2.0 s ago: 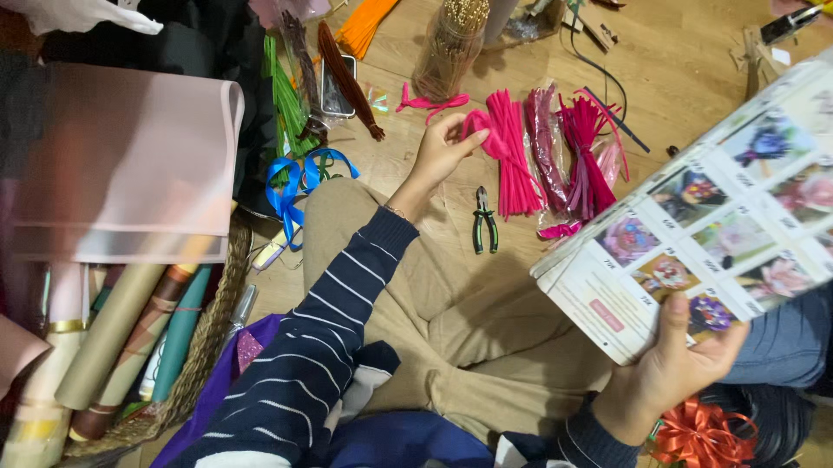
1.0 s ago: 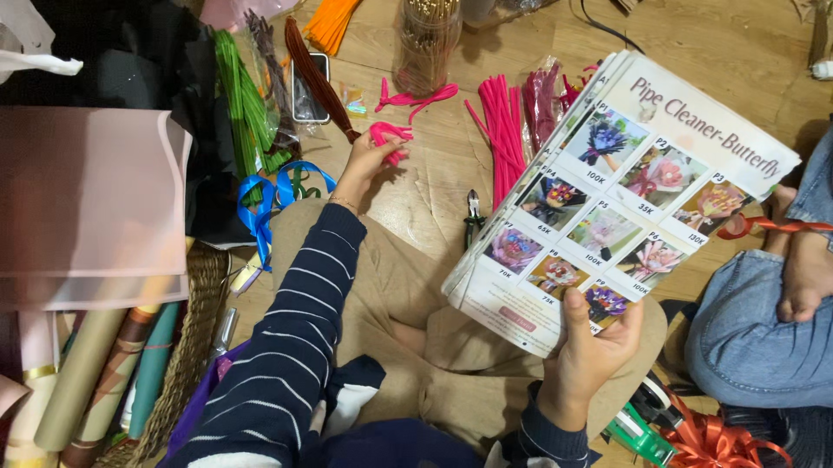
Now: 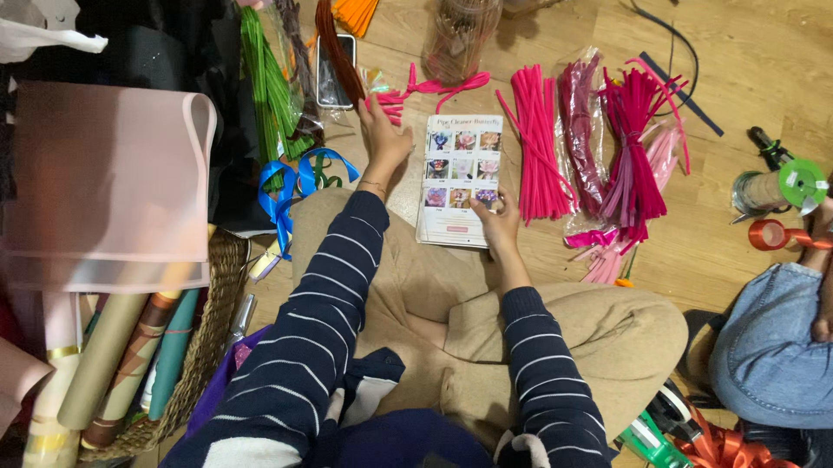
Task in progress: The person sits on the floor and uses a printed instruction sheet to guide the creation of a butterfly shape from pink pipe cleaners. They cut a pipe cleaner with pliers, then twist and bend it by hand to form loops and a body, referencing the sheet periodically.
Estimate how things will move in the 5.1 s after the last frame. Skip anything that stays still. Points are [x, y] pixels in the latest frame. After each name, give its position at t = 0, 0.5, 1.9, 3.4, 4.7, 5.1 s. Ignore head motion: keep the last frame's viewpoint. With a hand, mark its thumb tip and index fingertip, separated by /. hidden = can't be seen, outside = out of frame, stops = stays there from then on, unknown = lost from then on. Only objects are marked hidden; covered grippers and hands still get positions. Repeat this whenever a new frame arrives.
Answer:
printed pipe cleaner butterfly instruction sheets: [461, 178] [514, 138] [523, 139] [522, 140] [522, 140] [511, 142]
left hand: [411, 130]/[372, 93] [459, 167]/[468, 133] [458, 176]/[473, 129] [457, 175]/[473, 130] [457, 175]/[473, 127] [457, 173]/[469, 141]
right hand: [471, 199]/[492, 182] [506, 193]/[551, 170] [519, 198]/[563, 177] [517, 195]/[559, 175] [517, 195]/[557, 175] [508, 195]/[543, 172]

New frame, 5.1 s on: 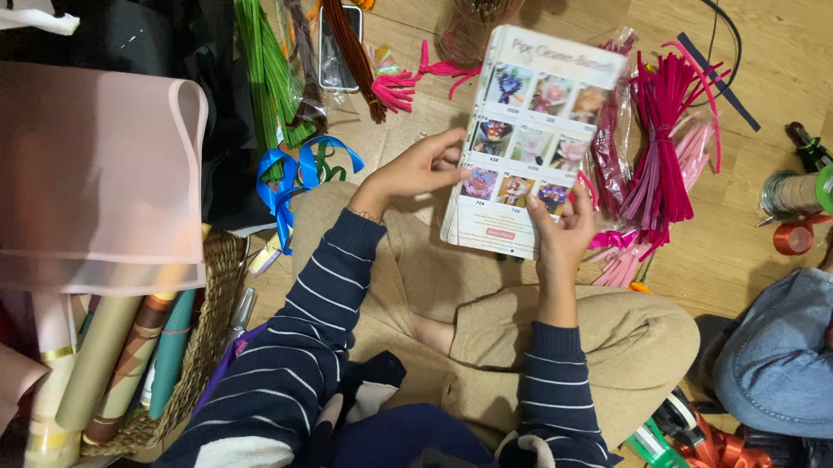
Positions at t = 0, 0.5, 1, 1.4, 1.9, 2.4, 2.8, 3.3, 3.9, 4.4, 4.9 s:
printed pipe cleaner butterfly instruction sheets: [534, 140] [480, 148] stops
hot pink pipe cleaner: hidden [546, 130] [593, 157] [557, 247] [466, 299] [533, 309] [544, 230] [471, 182] [595, 232] [621, 214] [556, 262]
light pink pipe cleaner: hidden hidden hidden hidden hidden hidden hidden hidden hidden [584, 269] [509, 362]
left hand: [473, 174]/[489, 139] [459, 162]/[458, 148] [448, 163]/[444, 147] [496, 199]/[489, 186] [493, 256]/[511, 266] [518, 299]/[502, 305] [498, 228]/[543, 230] [480, 207]/[492, 219] [607, 271]/[601, 265] [601, 246]/[621, 266] [542, 277]/[542, 289]
right hand: [527, 198]/[567, 174] [544, 192]/[558, 182] [592, 182]/[597, 178] [555, 271]/[560, 262] [485, 402]/[475, 374] [563, 331]/[559, 324] [573, 266]/[575, 260] [596, 257]/[595, 255] [685, 287]/[681, 290] [559, 419]/[561, 376] [539, 326]/[545, 317]

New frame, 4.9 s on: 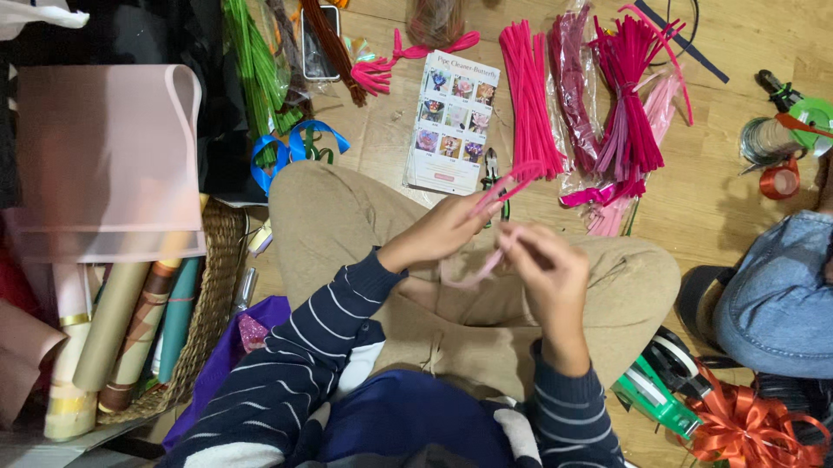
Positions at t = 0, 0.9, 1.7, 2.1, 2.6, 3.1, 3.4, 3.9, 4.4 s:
hot pink pipe cleaner: [510, 186] [464, 152] [443, 163] [464, 174] [461, 174] stops
light pink pipe cleaner: [471, 276] [528, 201] [502, 191] [455, 165] [431, 177] [423, 179] [430, 180] [430, 180] [405, 185]
left hand: [497, 199]/[503, 215] [476, 181]/[454, 154] [475, 199]/[483, 195] [432, 146]/[437, 133] [416, 138]/[422, 128] [403, 138]/[413, 138] [416, 140]/[422, 128] [413, 141]/[416, 121] [399, 141]/[401, 125]
right hand: [496, 239]/[501, 230] [593, 187]/[592, 184] [537, 191]/[537, 196] [489, 197]/[489, 195] [451, 208]/[448, 204] [447, 211]/[445, 209] [449, 208]/[448, 206] [446, 206]/[441, 209] [444, 202]/[443, 210]

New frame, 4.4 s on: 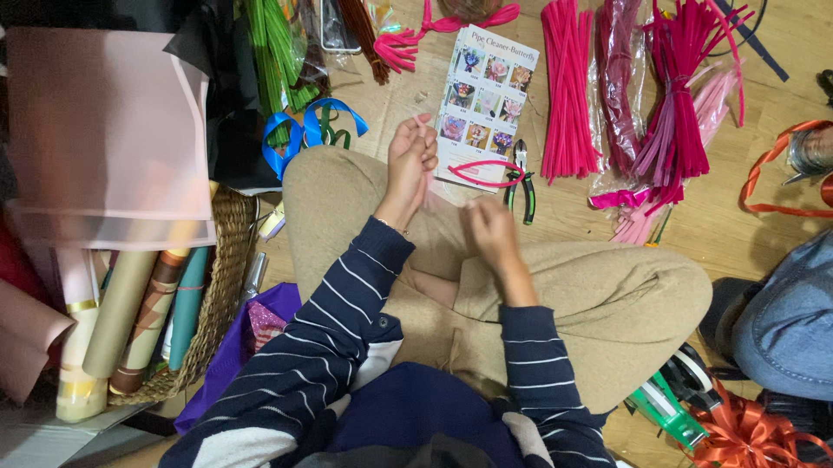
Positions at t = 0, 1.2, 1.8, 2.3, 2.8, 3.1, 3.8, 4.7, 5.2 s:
green and black pliers: [519, 179] [529, 219] [532, 220] [520, 220] [508, 232] [513, 236] [561, 192] stops
hot pink pipe cleaner: [484, 173] [494, 179] [493, 172] [493, 172] [488, 172] [489, 168] [495, 150] [496, 177] [494, 214]
light pink pipe cleaner: [428, 179] [486, 179] [497, 190] [494, 188] [497, 191] [498, 194] [485, 210] [535, 214] [530, 204]
left hand: [425, 131]/[428, 114] [491, 178]/[498, 167] [500, 191]/[518, 190] [498, 186]/[516, 178] [499, 188]/[511, 194] [493, 190]/[519, 175] [497, 177]/[500, 163] [490, 214]/[486, 209] [489, 194]/[493, 199]
right hand: [469, 201]/[466, 208] [521, 261]/[525, 250] [537, 264]/[530, 251] [539, 263]/[520, 247] [493, 258]/[487, 235] [490, 242]/[491, 242] [484, 213]/[491, 188] [497, 215]/[495, 198] [485, 209]/[484, 207]

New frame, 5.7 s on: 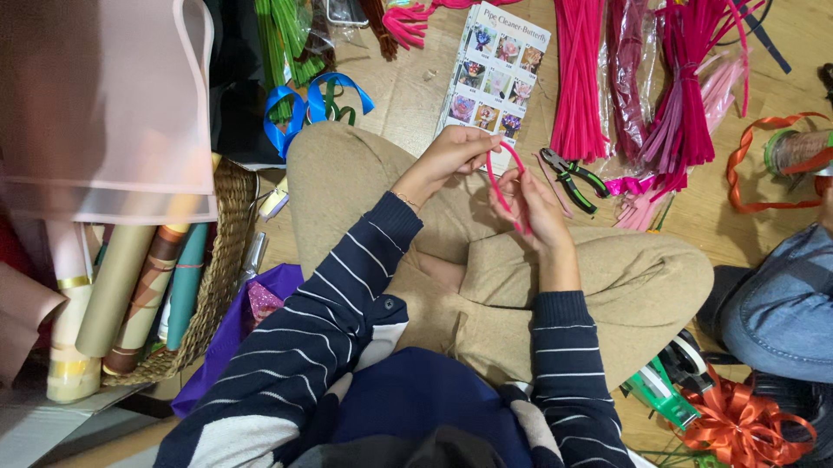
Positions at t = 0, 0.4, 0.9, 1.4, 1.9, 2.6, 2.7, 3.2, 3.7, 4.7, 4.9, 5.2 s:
hot pink pipe cleaner: [506, 182] [508, 171] [508, 166] [486, 170] [480, 170] [482, 168] [486, 169] [491, 172] [506, 183] [497, 201] [514, 198] [512, 195]
light pink pipe cleaner: [553, 186] [553, 186] [553, 186] [553, 186] [553, 186] [557, 165] [584, 170] [545, 189] [526, 167] [528, 206] [555, 194] [552, 188]
left hand: [499, 136]/[502, 150] [490, 132]/[495, 142] [484, 127]/[488, 137] [475, 132]/[478, 136] [483, 136]/[490, 120] [496, 149]/[504, 131] [501, 151]/[508, 143] [510, 155]/[516, 158] [516, 172]/[523, 177] [519, 206]/[524, 211] [522, 195]/[528, 203] [515, 198]/[523, 205]
right hand: [526, 171]/[500, 179] [526, 179]/[511, 180] [532, 187]/[514, 187] [497, 208]/[491, 197] [476, 208]/[472, 199] [538, 180]/[535, 170] [568, 171]/[570, 171] [539, 194]/[543, 196] [507, 204]/[504, 197] [542, 204]/[545, 198] [577, 195]/[582, 195] [563, 194]/[572, 195]

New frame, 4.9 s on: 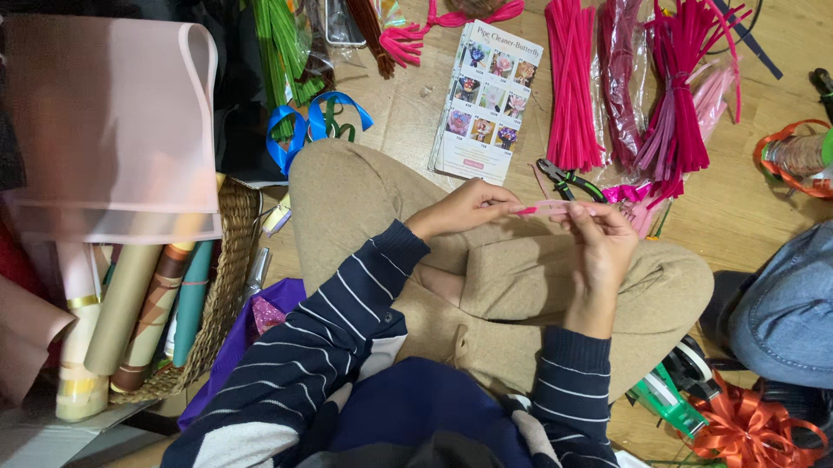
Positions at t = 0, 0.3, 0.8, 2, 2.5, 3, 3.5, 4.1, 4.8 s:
hot pink pipe cleaner: [512, 211] [509, 207] [498, 210] [513, 211] [488, 170] [499, 177] [493, 189] [495, 177] [491, 212]
light pink pipe cleaner: [549, 208] [546, 202] [538, 220] [557, 218] [524, 138] [537, 148] [553, 172] [529, 160] [525, 199]
light pink pipe cleaner piece: [540, 185] [540, 185] [540, 185] [540, 185] [518, 178] [584, 232] [522, 225] [482, 196] [515, 243]
left hand: [519, 207]/[525, 215] [513, 210]/[520, 217] [528, 224]/[535, 218] [532, 213]/[538, 211] [498, 166]/[505, 164] [506, 181]/[512, 171] [518, 191]/[520, 192] [510, 171]/[513, 172] [515, 223]/[520, 227]
right hand: [573, 205]/[579, 205] [560, 205]/[569, 206] [551, 224]/[570, 230] [577, 218]/[585, 221] [533, 193]/[537, 187] [570, 211]/[575, 203] [523, 205]/[520, 202] [500, 228]/[499, 223] [537, 214]/[542, 212]

